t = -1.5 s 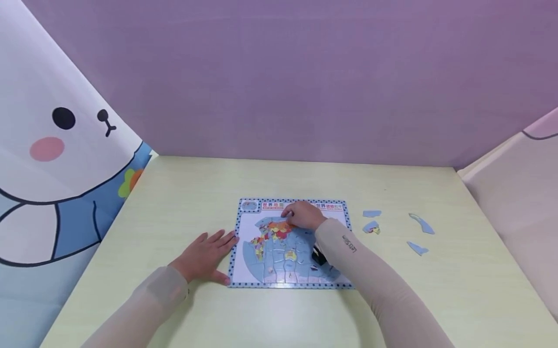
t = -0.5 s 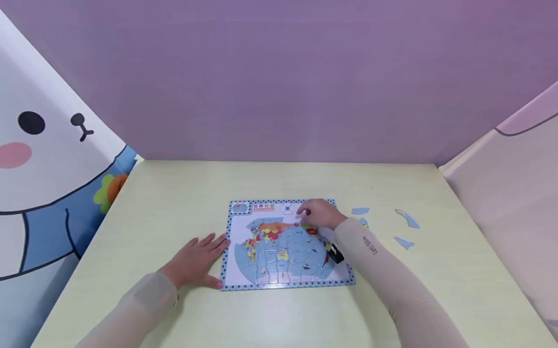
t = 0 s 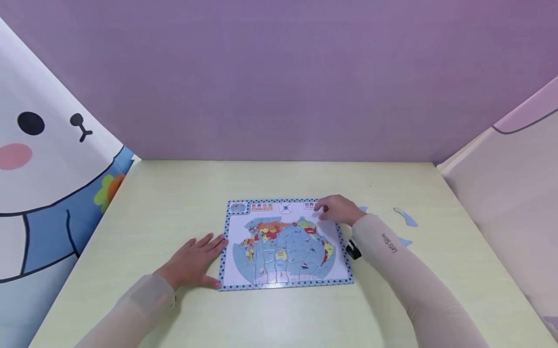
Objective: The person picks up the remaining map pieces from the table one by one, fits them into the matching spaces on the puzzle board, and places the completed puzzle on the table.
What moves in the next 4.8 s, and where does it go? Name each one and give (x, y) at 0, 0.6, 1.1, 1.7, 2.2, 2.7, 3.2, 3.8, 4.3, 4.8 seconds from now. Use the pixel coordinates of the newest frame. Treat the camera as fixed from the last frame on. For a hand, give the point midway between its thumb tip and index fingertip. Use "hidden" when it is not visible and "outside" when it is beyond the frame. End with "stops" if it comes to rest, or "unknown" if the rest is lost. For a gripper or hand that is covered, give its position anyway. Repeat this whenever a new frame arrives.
right hand: (315, 216) (349, 210) (363, 213) (364, 219) (360, 224) (358, 225) (359, 226) (363, 225) (364, 222) (360, 219)

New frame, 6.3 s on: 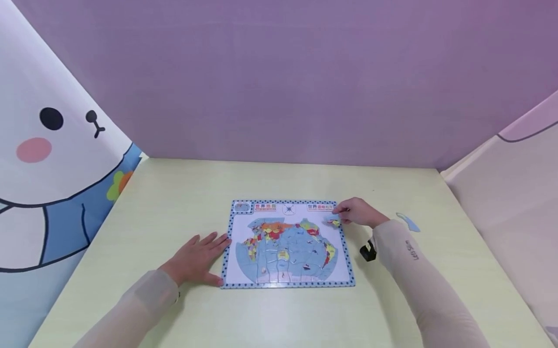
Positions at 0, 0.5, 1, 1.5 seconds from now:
blue puzzle piece with colorful land patch: (332, 221) (318, 220) (307, 221) (297, 225)
right hand: (335, 216) (321, 216) (308, 216) (295, 222)

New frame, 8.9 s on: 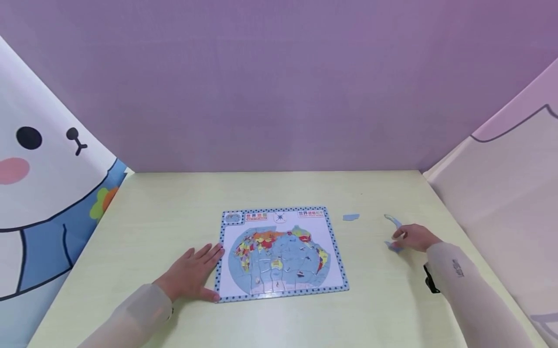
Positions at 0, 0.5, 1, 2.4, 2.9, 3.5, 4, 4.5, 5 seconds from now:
tapered light blue puzzle piece: (394, 246) (393, 247) (393, 246) (388, 245) (374, 240) (361, 238) (348, 235) (338, 231) (325, 232)
right hand: (392, 243) (396, 251) (396, 251) (387, 248) (376, 242) (363, 239) (350, 237) (337, 231) (329, 234)

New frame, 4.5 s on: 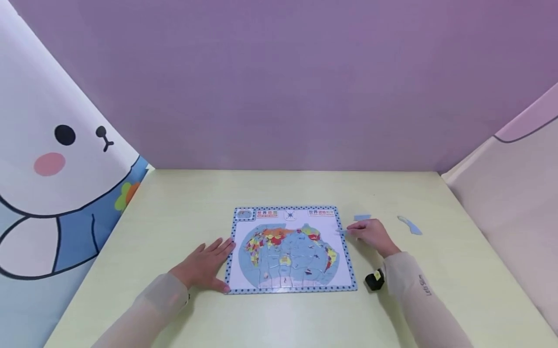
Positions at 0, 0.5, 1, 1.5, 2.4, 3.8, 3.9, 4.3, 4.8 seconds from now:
tapered light blue puzzle piece: (348, 231) (334, 231) (328, 236) (322, 228) (317, 228) (333, 232) (334, 232) (337, 236) (334, 242)
right hand: (346, 231) (338, 233) (332, 236) (326, 228) (318, 230) (333, 228) (333, 227) (333, 229) (330, 237)

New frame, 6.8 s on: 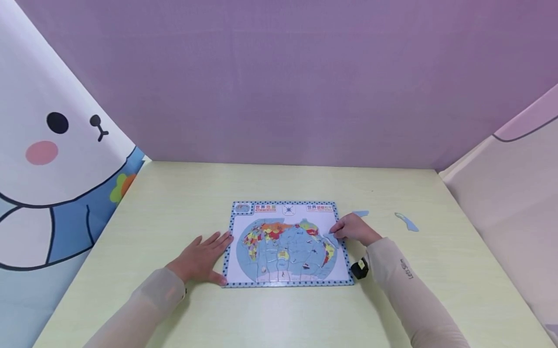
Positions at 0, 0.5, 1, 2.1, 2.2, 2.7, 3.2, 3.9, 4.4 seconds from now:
right hand: (331, 236) (330, 236) (329, 237) (346, 225) (354, 221) (397, 213) (412, 224) (410, 231) unknown

